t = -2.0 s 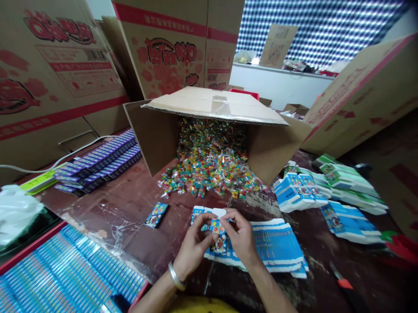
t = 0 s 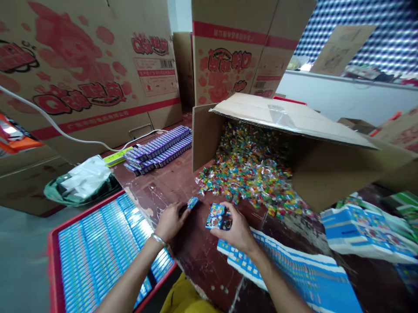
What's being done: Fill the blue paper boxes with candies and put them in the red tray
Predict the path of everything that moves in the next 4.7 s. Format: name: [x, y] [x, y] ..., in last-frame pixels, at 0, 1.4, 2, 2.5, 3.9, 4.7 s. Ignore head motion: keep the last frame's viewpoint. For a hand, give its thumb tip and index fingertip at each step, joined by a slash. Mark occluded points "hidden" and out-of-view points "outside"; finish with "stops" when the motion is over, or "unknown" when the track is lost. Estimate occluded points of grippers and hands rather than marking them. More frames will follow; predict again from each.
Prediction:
blue paper candy box: [218, 219] [192, 209] [187, 206] [191, 203] [207, 216] [168, 239]
blue paper candy box: [190, 205] [186, 203] [182, 204] [185, 203] [203, 214] [160, 239]
left hand: [189, 209]/[189, 206] [183, 205]/[186, 206] [179, 204]/[181, 212] [180, 207]/[190, 190] [208, 225]/[205, 217] [165, 245]/[171, 231]
right hand: [215, 231]/[221, 206] [184, 217]/[196, 194] [179, 214]/[191, 191] [184, 215]/[194, 193] [208, 226]/[212, 201] [178, 240]/[171, 227]

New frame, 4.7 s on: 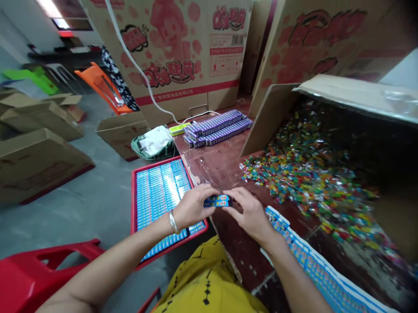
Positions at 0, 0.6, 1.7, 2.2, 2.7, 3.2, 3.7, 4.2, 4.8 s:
blue paper candy box: [218, 203] [183, 214] hidden hidden hidden hidden hidden hidden hidden
blue paper candy box: [216, 199] [180, 211] hidden hidden hidden hidden hidden hidden hidden
blue paper candy box: hidden hidden hidden hidden [270, 222] [270, 222] [276, 223] [289, 229] [293, 235]
left hand: [214, 206]/[221, 198] [184, 215]/[180, 208] [192, 222]/[190, 216] [194, 217]/[191, 211] [223, 229]/[217, 228] [265, 234]/[263, 212] [266, 236]/[265, 218] [294, 237]/[292, 222] [296, 245]/[301, 246]
right hand: [227, 207]/[223, 194] [217, 217]/[215, 211] [241, 219]/[238, 215] [274, 220]/[271, 216] [315, 242]/[309, 238] [279, 211]/[276, 208] [285, 211]/[284, 212] [307, 225]/[293, 215] [305, 244]/[303, 236]

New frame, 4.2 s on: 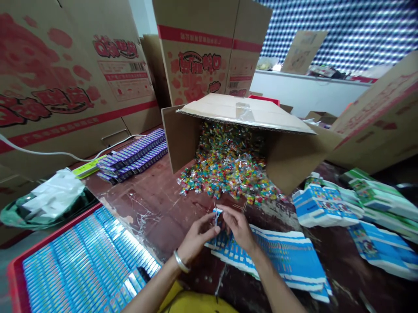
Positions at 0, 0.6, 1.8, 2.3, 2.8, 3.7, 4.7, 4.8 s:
blue paper candy box: [217, 223] [219, 228] [225, 241] [223, 242] [217, 242] [195, 220] [215, 228] [215, 227]
left hand: [220, 229]/[220, 215] [220, 236]/[227, 233] [221, 236]/[220, 224] [220, 238]/[219, 223] [217, 236]/[217, 225] [199, 226]/[201, 213] [216, 232]/[212, 218] [215, 231]/[209, 216]
right hand: [223, 213]/[217, 210] [226, 230]/[226, 223] [231, 225]/[232, 224] [226, 220]/[229, 227] [224, 227]/[221, 230] [219, 187]/[215, 189] [218, 217]/[217, 217] [219, 216]/[220, 212]

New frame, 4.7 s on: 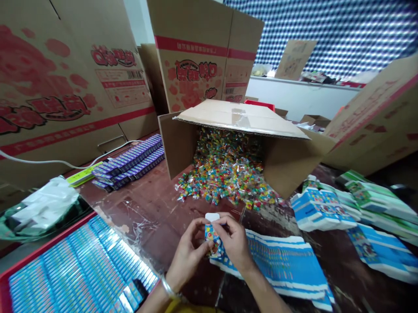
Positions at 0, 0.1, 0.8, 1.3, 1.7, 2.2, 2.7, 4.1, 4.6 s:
blue paper candy box: [213, 237] [213, 236] [214, 238] [179, 221] [167, 220] [152, 218] stops
blue paper candy box: hidden hidden hidden [214, 234] [214, 234] [215, 231] [214, 234] [216, 244] [215, 245]
left hand: [214, 241]/[210, 226] [214, 240]/[207, 224] [212, 246]/[209, 219] [179, 227]/[183, 214] [167, 218]/[169, 200] [211, 249]/[209, 218] [221, 238]/[220, 219] [214, 237]/[214, 229] [212, 236]/[208, 227]
right hand: [216, 225]/[216, 225] [217, 224]/[218, 219] [217, 223]/[220, 230] [226, 230]/[225, 213] [236, 225]/[232, 224] [218, 218]/[213, 214] [222, 223]/[216, 222] [220, 228]/[218, 229] [220, 225]/[220, 224]

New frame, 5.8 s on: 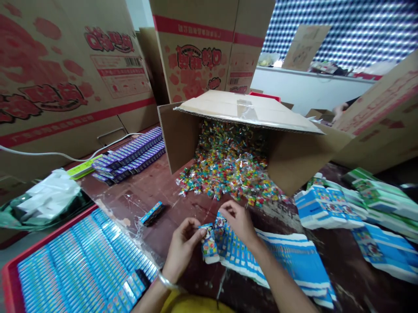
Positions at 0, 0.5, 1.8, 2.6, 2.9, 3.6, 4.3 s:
blue paper candy box: [209, 243] [194, 227] [207, 237] [207, 238] [200, 234] [160, 216] [155, 219]
left hand: [206, 232]/[201, 231] [193, 235]/[194, 226] [208, 237]/[205, 224] [206, 239]/[202, 218] [201, 231]/[197, 217] [163, 216]/[157, 215] [213, 247]/[205, 219]
right hand: [222, 211]/[221, 213] [204, 197]/[207, 188] [211, 222]/[209, 223] [209, 218]/[210, 224] [202, 253]/[201, 216] [210, 239]/[206, 218] [231, 212]/[226, 211]

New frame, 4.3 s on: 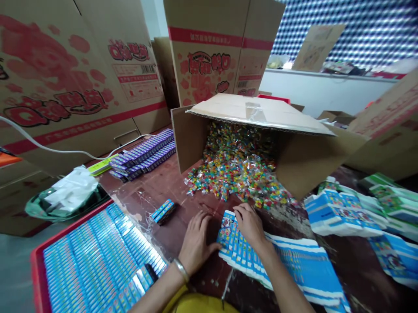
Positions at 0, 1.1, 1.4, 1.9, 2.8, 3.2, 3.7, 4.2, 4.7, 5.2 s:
blue paper candy box: [227, 230] [212, 230] [214, 232] [218, 239] [212, 241] [208, 236] [200, 223] [214, 225] [214, 225] [216, 234]
left hand: [219, 244]/[212, 217] [217, 232]/[224, 227] [214, 227]/[210, 217] [218, 236]/[216, 224] [213, 234]/[212, 221] [204, 227]/[196, 226] [203, 230]/[203, 220] [215, 231]/[216, 220] [216, 231]/[211, 211] [217, 234]/[213, 222]
right hand: [237, 211]/[232, 210] [224, 228]/[226, 220] [222, 225]/[220, 227] [223, 224]/[223, 226] [215, 228]/[216, 226] [226, 200]/[229, 196] [237, 191]/[235, 194] [220, 208]/[218, 213] [221, 223]/[217, 211] [221, 221]/[216, 222]

